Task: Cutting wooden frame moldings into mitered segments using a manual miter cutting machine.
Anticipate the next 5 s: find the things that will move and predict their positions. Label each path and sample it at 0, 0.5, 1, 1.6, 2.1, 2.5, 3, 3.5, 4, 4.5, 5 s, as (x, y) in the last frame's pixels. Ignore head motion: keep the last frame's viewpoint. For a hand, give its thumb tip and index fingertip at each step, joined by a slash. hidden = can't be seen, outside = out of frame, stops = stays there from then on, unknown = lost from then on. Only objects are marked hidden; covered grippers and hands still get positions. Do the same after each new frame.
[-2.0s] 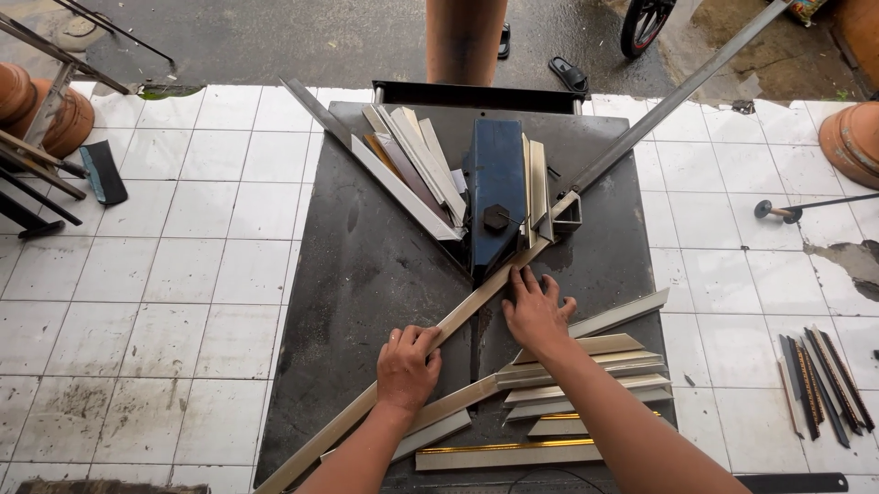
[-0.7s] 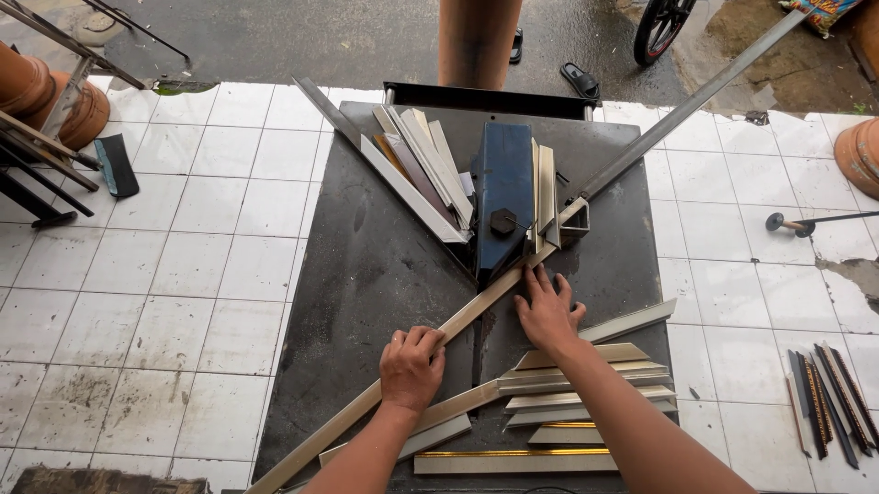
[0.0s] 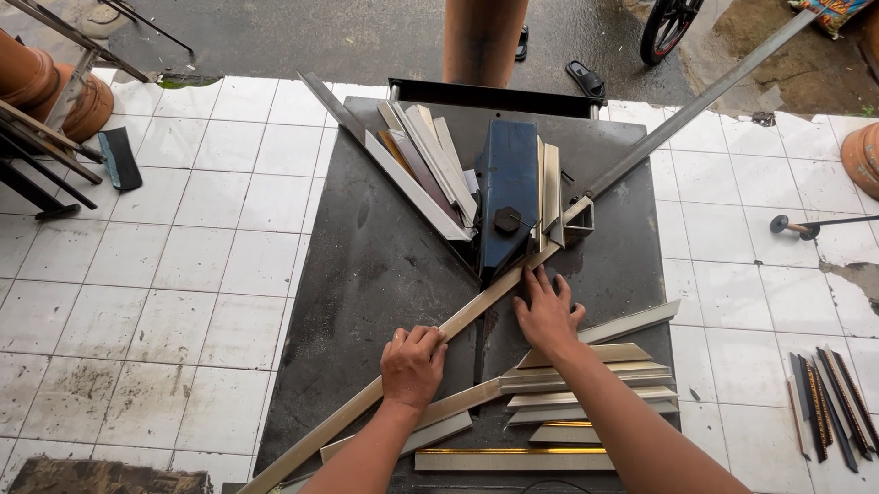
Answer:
long beige molding strip: (390, 379) (391, 374) (374, 346) (366, 388) (246, 396) (231, 369) (266, 334) (264, 335) (263, 339) (260, 338) (283, 297)
short beige mitered segment: hidden hidden (520, 219) (519, 262) (533, 312) (575, 362) (576, 379) (576, 379) (576, 379) (576, 379) hidden
short gray mitered molding: (614, 328) (614, 328) (614, 328) (614, 328) (614, 328) (614, 328) (613, 325) (581, 358) (580, 350) (575, 356) (590, 352)
left hand: (441, 345)/(441, 339) (441, 343)/(440, 336) (447, 299)/(443, 298) (441, 338)/(440, 332) (389, 349)/(408, 334) (387, 347)/(408, 338) (407, 345)/(427, 337) (407, 346)/(427, 338) (408, 344)/(427, 337) stops
right hand: (518, 297)/(526, 268) (529, 304)/(518, 273) (537, 269)/(521, 242) (535, 301)/(521, 273) (561, 304)/(548, 294) (598, 359)/(582, 337) (633, 329)/(617, 312) (591, 363)/(581, 348) (586, 360)/(577, 341) (597, 359)/(585, 336) (477, 363)/(477, 350)

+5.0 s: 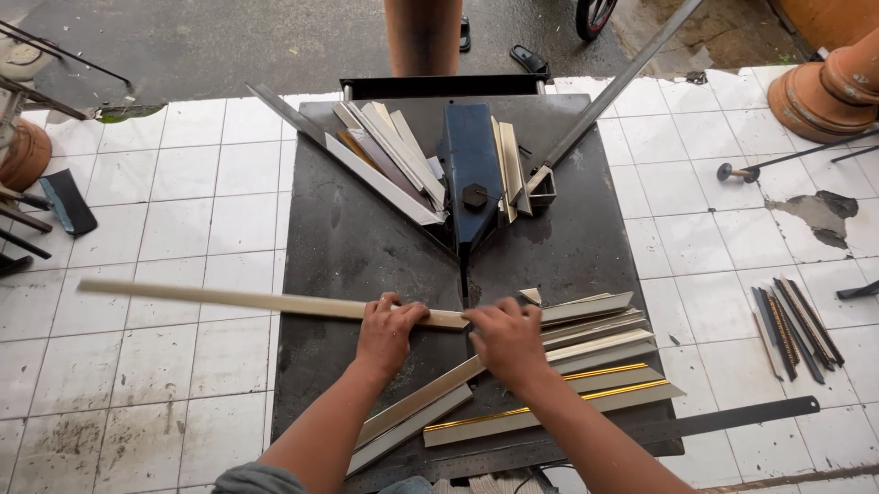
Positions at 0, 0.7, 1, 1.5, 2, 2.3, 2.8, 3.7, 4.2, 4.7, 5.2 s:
long beige molding strip: (275, 302) (309, 245) (341, 202) (346, 193) (357, 179) (359, 178) (359, 182) (353, 172) (350, 185) (344, 206) (338, 338)
small triangular molding offcut: hidden hidden hidden hidden hidden hidden hidden (471, 270) (515, 257) (543, 251) (543, 251)
left hand: (402, 322)/(424, 317) (422, 328)/(410, 280) (421, 295)/(416, 245) (449, 329)/(466, 296) (432, 282)/(424, 240) (431, 283)/(427, 239) (431, 284)/(427, 243) (422, 277)/(424, 234) (417, 294)/(416, 252) (420, 287)/(410, 258) (431, 309)/(423, 282)
right hand: (472, 333)/(470, 322) (465, 293)/(468, 294) (528, 272)/(523, 254) (533, 265)/(524, 255) (536, 266)/(525, 255) (537, 266)/(527, 254) (538, 270)/(523, 253) (516, 261)/(516, 245) (509, 268)/(524, 257) (501, 276)/(508, 267) (515, 265)/(506, 251)

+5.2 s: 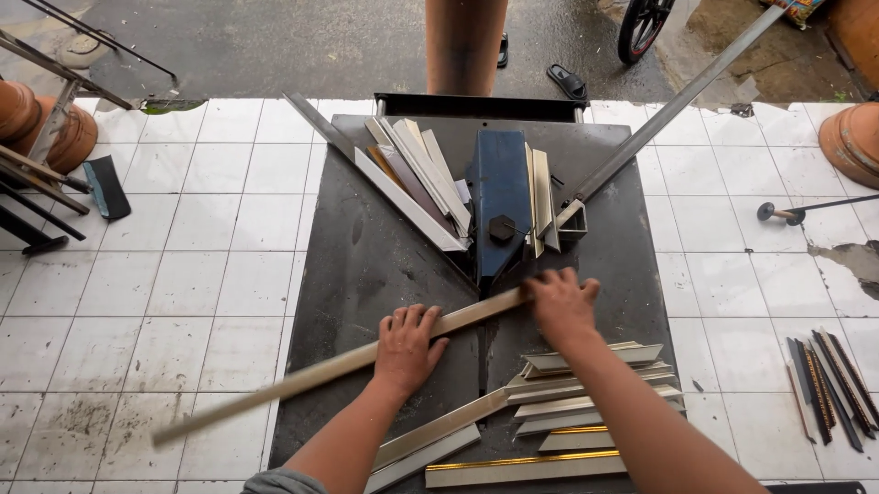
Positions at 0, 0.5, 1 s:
long beige molding strip: (346, 364) (377, 381) (393, 394)
left hand: (445, 342)/(439, 314) (446, 354)/(442, 328) (431, 371)/(436, 345)
right hand: (536, 304)/(528, 288) (505, 324)/(511, 293) (508, 316)/(519, 282)

